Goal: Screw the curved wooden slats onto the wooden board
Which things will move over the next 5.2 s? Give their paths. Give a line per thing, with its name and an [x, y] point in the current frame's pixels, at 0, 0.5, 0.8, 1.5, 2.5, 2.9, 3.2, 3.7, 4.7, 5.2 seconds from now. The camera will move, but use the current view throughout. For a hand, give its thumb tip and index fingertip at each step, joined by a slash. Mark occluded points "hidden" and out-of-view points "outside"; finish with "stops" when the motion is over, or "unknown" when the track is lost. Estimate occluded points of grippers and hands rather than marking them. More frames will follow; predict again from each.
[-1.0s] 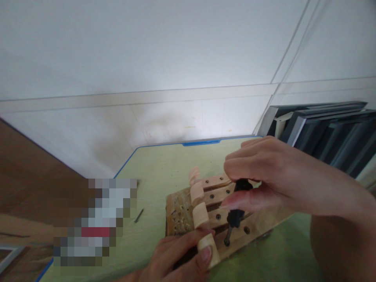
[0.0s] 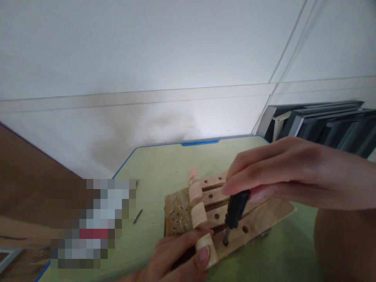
left hand: [193, 265]/[205, 249] [194, 267]/[206, 253] [194, 267]/[207, 251] [215, 272]/[218, 244] [196, 270]/[211, 256] [208, 270]/[214, 248] [192, 268]/[206, 254] [193, 265]/[206, 251] [206, 263]/[215, 245] unknown
right hand: [249, 198]/[225, 204] [247, 214]/[233, 211] [239, 212]/[236, 209] [227, 198]/[242, 198] [218, 188]/[243, 192] [253, 203]/[225, 212] [253, 205]/[229, 213] [244, 206]/[225, 207] [236, 226]/[244, 210] [227, 217]/[253, 197]

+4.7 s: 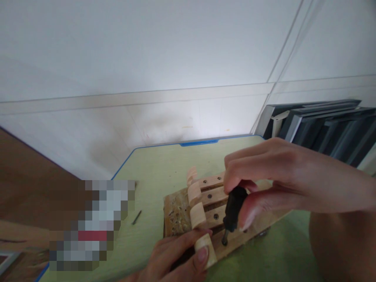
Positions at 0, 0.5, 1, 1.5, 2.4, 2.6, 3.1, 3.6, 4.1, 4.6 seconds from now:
black-handled screwdriver: [233, 210] [231, 205] [237, 207] [241, 218] [238, 211] [238, 213] [231, 204] [233, 208] [232, 225] [235, 219]
right hand: [233, 226]/[241, 210] [224, 217]/[250, 197] [236, 219]/[235, 208] [262, 205]/[231, 212] [248, 222]/[238, 216] [242, 223]/[240, 217] [221, 189]/[242, 190] [219, 205]/[250, 198] [251, 221]/[223, 228] [245, 224]/[228, 217]

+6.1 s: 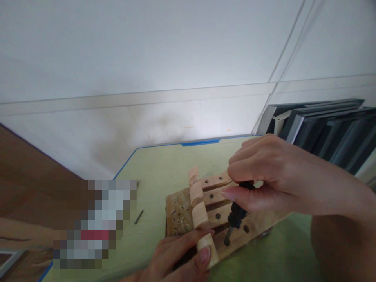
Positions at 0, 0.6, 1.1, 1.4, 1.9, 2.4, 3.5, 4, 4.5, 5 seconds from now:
black-handled screwdriver: [238, 211] [235, 219] [238, 227] [237, 222] [232, 209] [236, 215] [236, 221] [239, 212] [237, 220] [236, 212]
right hand: [218, 198]/[256, 195] [252, 213]/[222, 223] [253, 231]/[229, 230] [242, 239]/[228, 228] [226, 197]/[248, 200] [224, 213]/[256, 203] [243, 232]/[233, 226] [230, 236]/[254, 211] [247, 238]/[229, 227] [237, 228]/[229, 218]

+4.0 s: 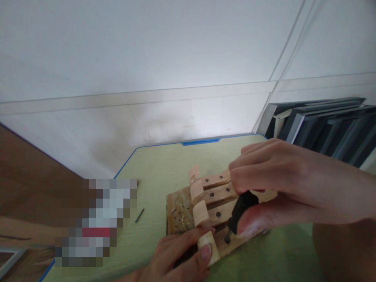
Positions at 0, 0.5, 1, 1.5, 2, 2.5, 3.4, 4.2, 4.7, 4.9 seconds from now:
black-handled screwdriver: [240, 211] [239, 219] [237, 210] [237, 208] [238, 206] [231, 209] [234, 210] [235, 209] [232, 214] [237, 218]
right hand: [232, 235]/[255, 209] [249, 237]/[231, 226] [239, 227]/[231, 217] [235, 225]/[245, 209] [231, 233]/[251, 205] [234, 215]/[224, 212] [239, 224]/[222, 211] [222, 198]/[255, 192] [241, 213]/[219, 214] [250, 218]/[221, 221]

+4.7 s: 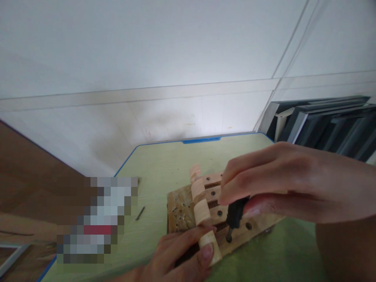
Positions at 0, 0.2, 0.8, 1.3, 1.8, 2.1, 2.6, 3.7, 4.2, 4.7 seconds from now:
black-handled screwdriver: [235, 214] [240, 219] [235, 214] [236, 211] [232, 205] [231, 204] [233, 205] [234, 208] stops
right hand: [245, 214]/[222, 214] [255, 219]/[224, 221] [239, 246]/[228, 222] [230, 239]/[235, 217] [224, 220]/[224, 205] [223, 219]/[225, 206] [225, 221]/[237, 209] [234, 213]/[231, 213] [224, 212]/[250, 201] [229, 212]/[231, 211]

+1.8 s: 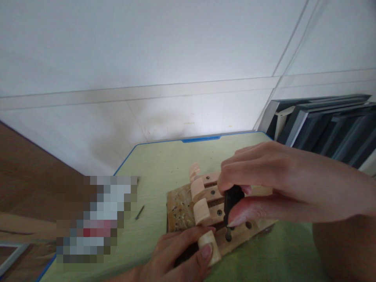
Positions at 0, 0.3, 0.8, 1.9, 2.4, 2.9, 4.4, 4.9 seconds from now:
black-handled screwdriver: [231, 204] [231, 203] [233, 204] [234, 207] [234, 209] [233, 210] [230, 203] [234, 214]
right hand: [224, 220]/[224, 205] [222, 219]/[225, 205] [224, 221]/[237, 208] [234, 213]/[231, 212] [224, 211]/[250, 200] [229, 212]/[231, 210] [218, 209]/[229, 200] [242, 213]/[214, 214]

